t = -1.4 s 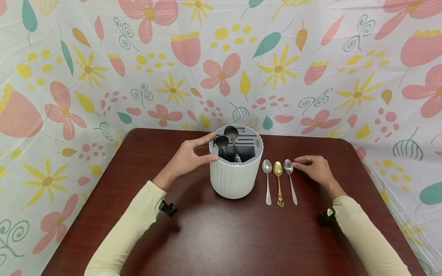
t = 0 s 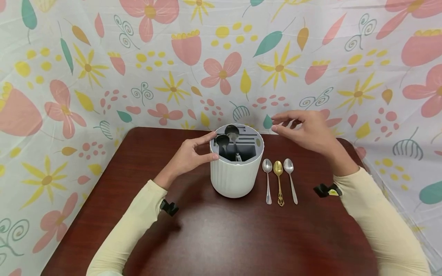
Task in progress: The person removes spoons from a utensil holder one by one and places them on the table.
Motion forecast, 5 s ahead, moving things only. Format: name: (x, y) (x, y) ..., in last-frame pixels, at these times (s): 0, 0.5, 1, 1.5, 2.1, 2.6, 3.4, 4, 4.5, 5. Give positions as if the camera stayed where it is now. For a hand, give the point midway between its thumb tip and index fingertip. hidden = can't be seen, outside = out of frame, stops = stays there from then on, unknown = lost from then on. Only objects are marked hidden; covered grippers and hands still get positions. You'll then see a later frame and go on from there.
spoon with white patterned handle: (235, 146) (235, 146) (235, 146) (234, 145) (236, 145) (239, 143) (245, 131) (262, 111) (295, 113) (319, 125)
right hand: (279, 125) (255, 123) (243, 127) (241, 132) (243, 133) (249, 130) (259, 109) (281, 87) (315, 88) (334, 103)

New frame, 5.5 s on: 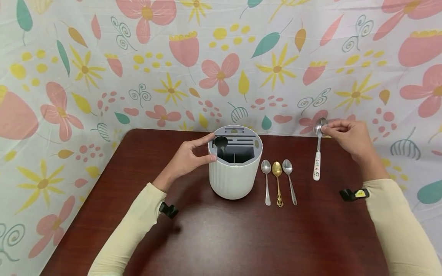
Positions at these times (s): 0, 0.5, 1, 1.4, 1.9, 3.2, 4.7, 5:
spoon with white patterned handle: (319, 149) (312, 163) (307, 175) (306, 179) (304, 183) (305, 187) stops
right hand: (330, 130) (323, 145) (316, 158) (316, 163) (312, 167) (314, 166) (246, 120) (237, 127)

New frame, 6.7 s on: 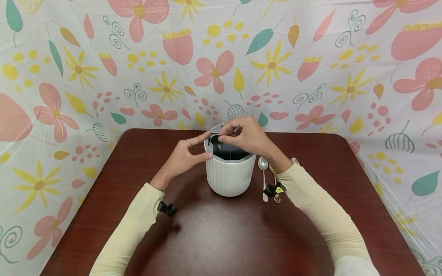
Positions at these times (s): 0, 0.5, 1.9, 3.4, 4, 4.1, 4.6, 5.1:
long plain silver spoon: (220, 150) (222, 145) (254, 118) (311, 150) (315, 167) (315, 169) (316, 177) (314, 177)
right hand: (226, 138) (231, 131) (274, 85) (326, 124) (326, 142) (326, 144) (325, 153) (324, 154)

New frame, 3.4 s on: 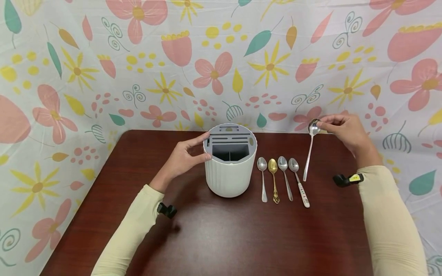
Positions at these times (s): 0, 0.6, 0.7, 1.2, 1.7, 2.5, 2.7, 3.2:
long plain silver spoon: (309, 150) (314, 167) (314, 169) (314, 177) (312, 177) (309, 180) stops
right hand: (324, 125) (324, 142) (324, 144) (323, 153) (322, 155) (317, 158) stops

